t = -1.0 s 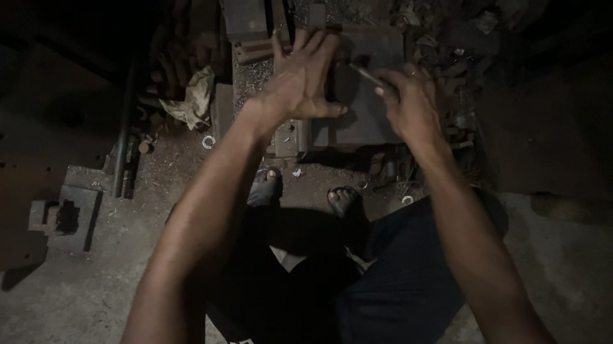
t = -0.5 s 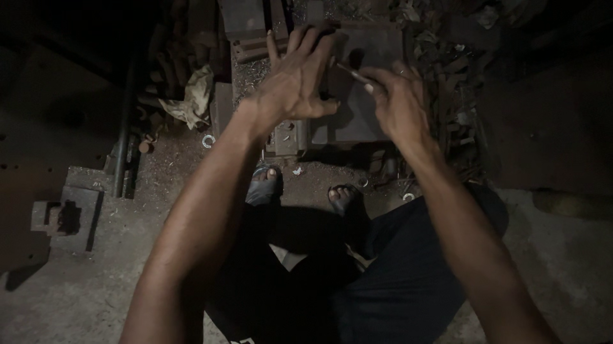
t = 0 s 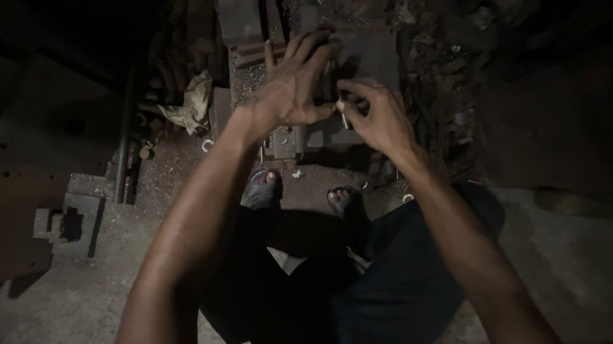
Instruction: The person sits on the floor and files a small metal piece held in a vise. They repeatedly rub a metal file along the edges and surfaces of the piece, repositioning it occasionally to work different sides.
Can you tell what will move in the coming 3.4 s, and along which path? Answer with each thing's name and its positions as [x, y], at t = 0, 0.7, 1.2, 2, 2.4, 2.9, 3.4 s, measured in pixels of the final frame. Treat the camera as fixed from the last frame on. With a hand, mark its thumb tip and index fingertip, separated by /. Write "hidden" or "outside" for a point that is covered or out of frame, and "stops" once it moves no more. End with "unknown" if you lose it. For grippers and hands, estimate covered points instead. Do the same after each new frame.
slim metal file: [342, 108] hidden hidden [328, 92] [330, 97] [328, 96] [326, 102]
left hand: [327, 118]/[335, 43] [323, 119]/[337, 50] [335, 118]/[334, 45] [326, 134]/[327, 48] [332, 133]/[330, 47] [328, 137]/[329, 48] [327, 135]/[337, 52]
right hand: [342, 107]/[342, 85] [325, 131]/[333, 89] [328, 135]/[331, 82] [336, 120]/[338, 74] [339, 126]/[333, 79] [338, 118]/[333, 75] [330, 114]/[324, 86]

